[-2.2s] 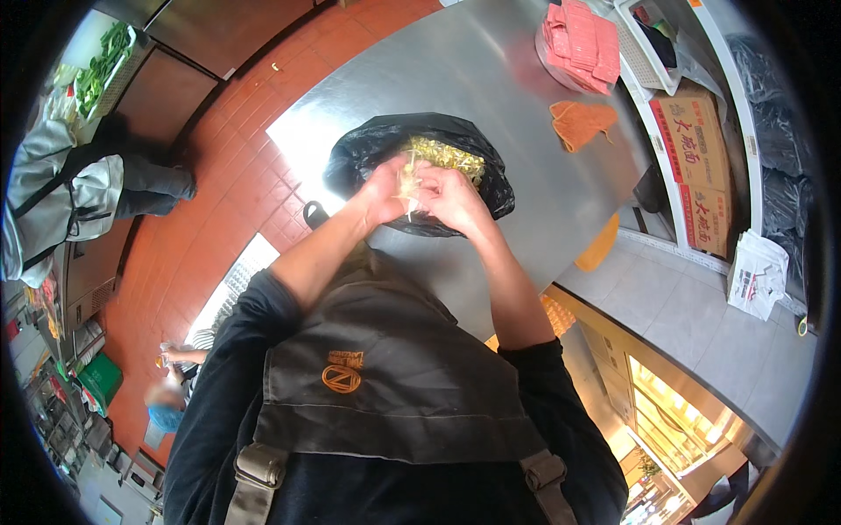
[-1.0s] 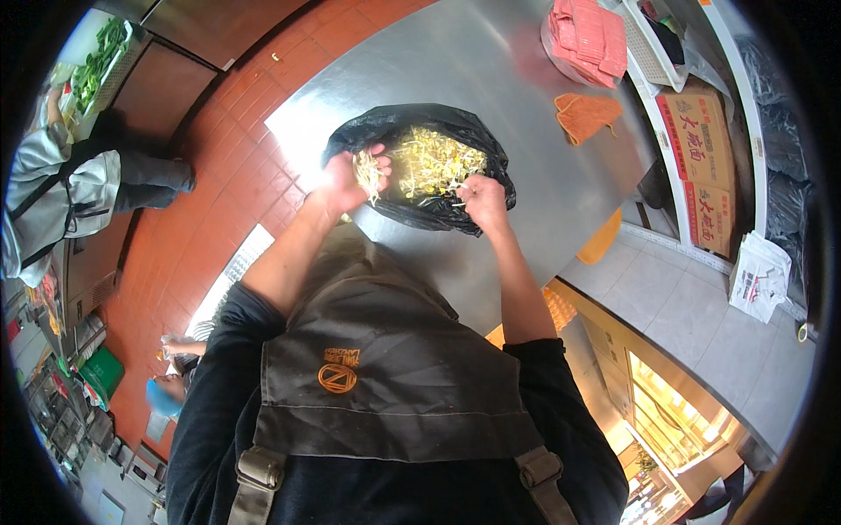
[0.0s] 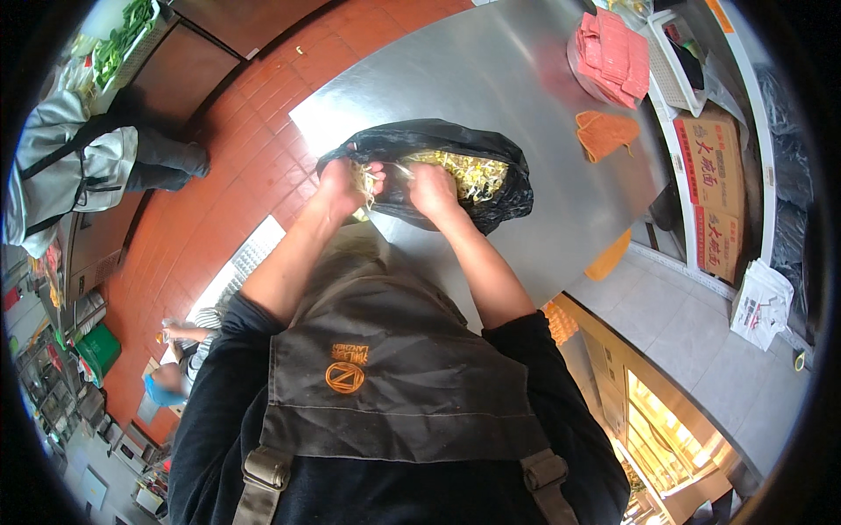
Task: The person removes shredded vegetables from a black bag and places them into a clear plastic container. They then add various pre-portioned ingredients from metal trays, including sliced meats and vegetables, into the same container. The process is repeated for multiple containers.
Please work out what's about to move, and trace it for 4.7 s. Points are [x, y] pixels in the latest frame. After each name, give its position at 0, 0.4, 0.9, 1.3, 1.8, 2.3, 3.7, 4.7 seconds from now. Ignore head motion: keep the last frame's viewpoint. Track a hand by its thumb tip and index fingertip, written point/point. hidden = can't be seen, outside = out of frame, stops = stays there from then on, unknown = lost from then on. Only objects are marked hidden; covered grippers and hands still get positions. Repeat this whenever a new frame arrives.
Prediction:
black plastic bag of bean sprouts: [428, 172] [431, 173] [443, 164] [439, 169] [432, 164] stops
handful of bean sprouts: [364, 182] [374, 178] [428, 176] [399, 177] [371, 149] [376, 167] [374, 155] [382, 163]
left hand: [348, 148]/[361, 152] [360, 153]/[386, 152] [420, 141]/[445, 148] [392, 145]/[413, 152] [367, 119]/[387, 123] [373, 136]/[392, 145] [363, 130]/[385, 132] [372, 136]/[395, 140]
right hand: [413, 181]/[413, 178] [443, 167]/[447, 170] [442, 168]/[437, 164] [492, 163]/[485, 151] [419, 161]/[419, 153] [444, 150]/[439, 142] [427, 185]/[433, 187] [433, 170]/[433, 178]

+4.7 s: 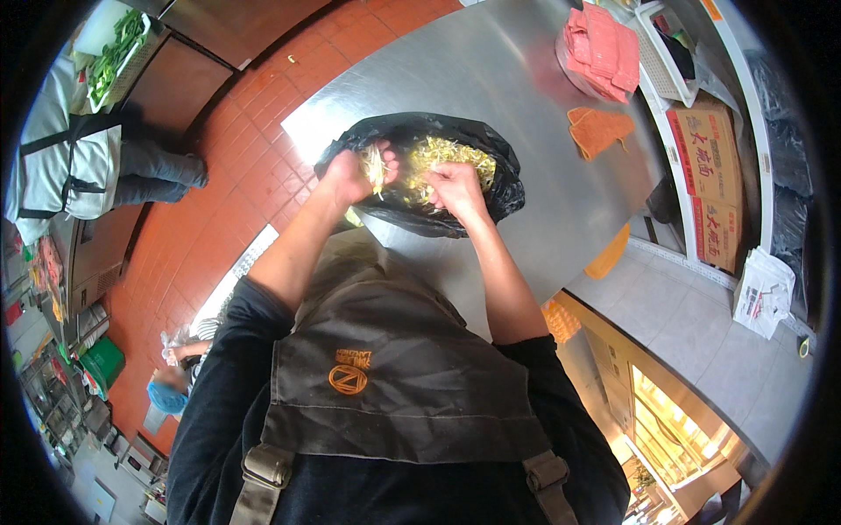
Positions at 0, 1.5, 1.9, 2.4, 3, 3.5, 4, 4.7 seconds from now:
black plastic bag of bean sprouts: [423, 173] [435, 160] [434, 166] [436, 165] [435, 164] [458, 165] [456, 166] [451, 167]
handful of bean sprouts: [374, 168] [389, 147] [383, 163] [385, 164] [391, 166] [409, 179] [408, 178] [395, 161]
left hand: [364, 142]/[387, 145] [378, 126]/[404, 124] [375, 129]/[400, 134] [376, 140]/[400, 143] [383, 141]/[406, 145] [406, 147]/[431, 153] [399, 153]/[427, 158] [387, 137]/[413, 140]
right hand: [426, 173]/[426, 182] [456, 149]/[459, 149] [469, 147]/[470, 147] [453, 151]/[458, 148] [480, 145]/[477, 148] [513, 156]/[518, 161] [502, 157]/[507, 158] [479, 144]/[472, 141]

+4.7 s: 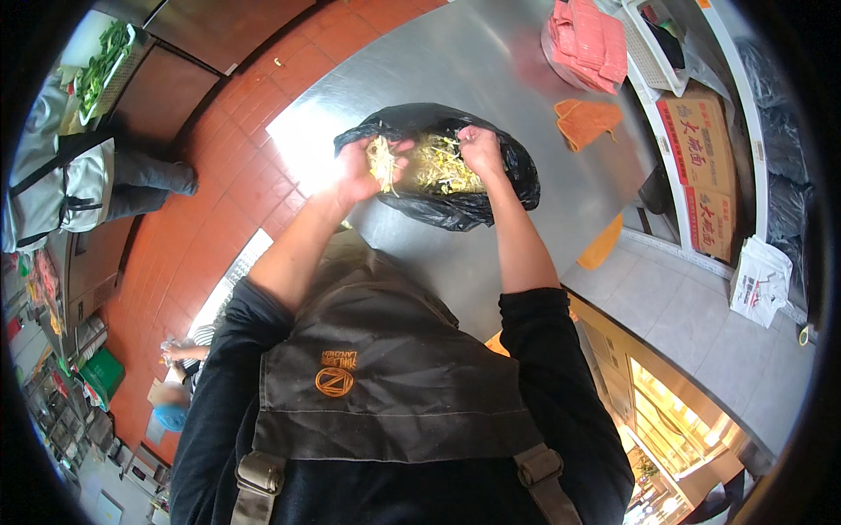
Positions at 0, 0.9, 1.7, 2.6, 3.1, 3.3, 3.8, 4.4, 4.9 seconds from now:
handful of bean sprouts: [381, 161] [379, 161] [381, 168] [418, 165] [414, 170] [396, 167] [387, 163] stops
left hand: [372, 137]/[398, 140] [369, 136]/[396, 138] [372, 142]/[401, 145] [413, 141]/[434, 143] [394, 141]/[424, 146] [385, 134]/[408, 141] [377, 138]/[403, 143] [372, 139]/[401, 145] [370, 134]/[398, 143]
right hand: [466, 141]/[459, 138] [466, 138]/[459, 138] [459, 175]/[465, 176] [423, 175]/[424, 165] [451, 166]/[444, 157] [496, 170]/[496, 160] [481, 165]/[470, 150] [472, 171]/[472, 164] [461, 157]/[460, 152]

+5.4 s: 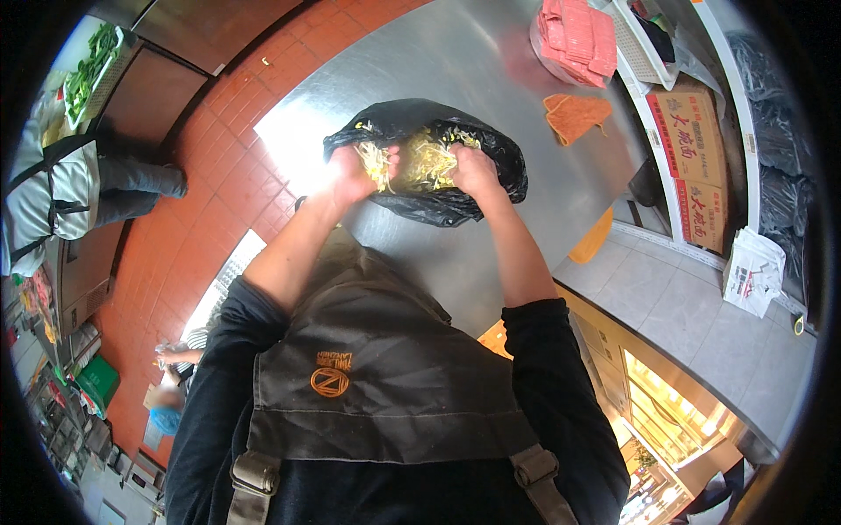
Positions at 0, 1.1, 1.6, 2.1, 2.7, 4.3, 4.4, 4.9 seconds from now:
handful of bean sprouts: [376, 164] [381, 165] [383, 164] [408, 169] [398, 167] [405, 179] [407, 178] [413, 175]
left hand: [364, 134]/[388, 141] [368, 139]/[394, 143] [372, 142]/[397, 142] [398, 133]/[426, 137] [387, 143]/[412, 146] [397, 155]/[419, 159] [400, 154]/[422, 158] [408, 147]/[428, 156]
right hand: [454, 166]/[453, 157] [465, 162]/[468, 164] [469, 159]/[471, 162] [414, 164]/[415, 157] [453, 149]/[461, 144] [460, 149]/[461, 152] [453, 153]/[454, 157] [446, 153]/[440, 153]

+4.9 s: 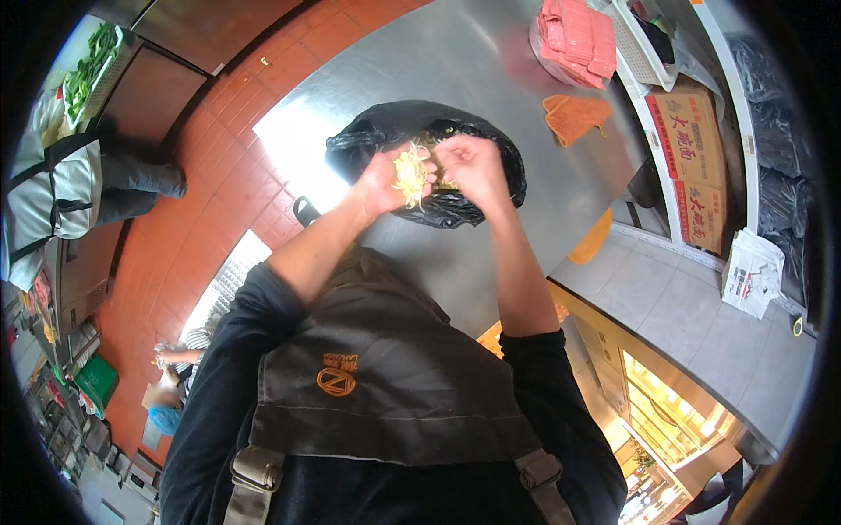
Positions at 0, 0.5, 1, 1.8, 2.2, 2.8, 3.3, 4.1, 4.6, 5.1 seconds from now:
black plastic bag of bean sprouts: [427, 161] [423, 165] [423, 162] [425, 162] [425, 161] [415, 145] [413, 147] [412, 148] [423, 147] [385, 135]
handful of bean sprouts: [411, 176] [383, 219] [350, 227] [349, 232] [350, 235] [350, 234] [351, 235] [352, 238] [313, 217] [186, 180]
left hand: [406, 148]/[426, 156] [380, 184]/[398, 200] [342, 192]/[361, 204] [337, 196]/[358, 209] [340, 199]/[361, 210] [338, 199]/[359, 212] [339, 199]/[359, 211] [341, 202]/[361, 214] [296, 184]/[314, 191] [175, 159]/[183, 158]
right hand: [444, 153]/[438, 153] [459, 188]/[467, 186] [403, 164]/[408, 161] [402, 150]/[415, 152] [387, 140]/[392, 135] [411, 136]/[412, 133] [388, 141]/[395, 140] [435, 112]/[434, 119] [455, 145]/[458, 152] [400, 112]/[397, 120]

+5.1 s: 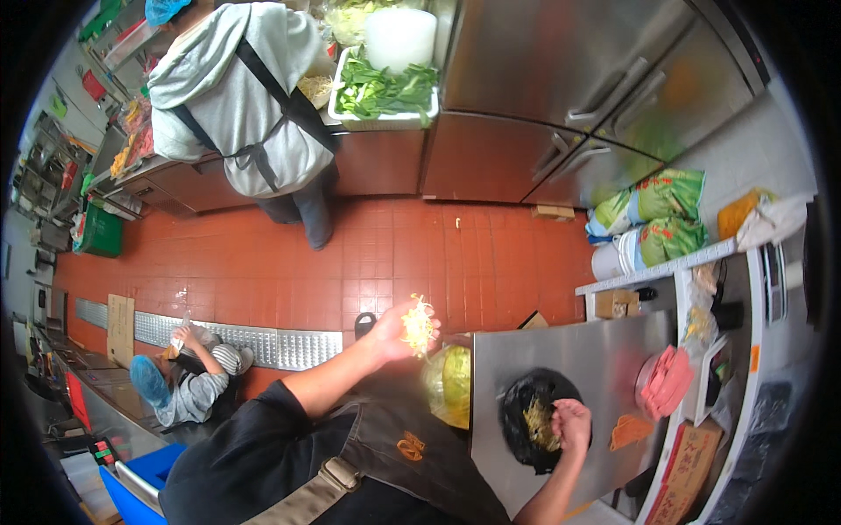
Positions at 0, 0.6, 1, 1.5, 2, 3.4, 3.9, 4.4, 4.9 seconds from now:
black plastic bag of bean sprouts: [543, 419] [543, 419] [543, 419] [543, 419] [543, 419] [543, 419] [543, 419] [548, 421] [444, 461]
handful of bean sprouts: [418, 327] [364, 167] [365, 123] hidden hidden hidden hidden hidden hidden
left hand: [419, 299]/[431, 312] [356, 149]/[367, 149] [350, 110]/[361, 105] [312, 95]/[319, 86] [308, 89]/[315, 86] [361, 254]/[347, 271] [545, 395]/[547, 399] [562, 443]/[567, 446] [440, 470]/[426, 473]
right hand: [563, 400]/[559, 404] [453, 219]/[449, 222] [414, 123]/[410, 125] [396, 97]/[394, 100] [388, 95]/[386, 96] [339, 70]/[340, 69] [351, 105]/[347, 100] [344, 185]/[343, 184] [326, 250]/[325, 251]

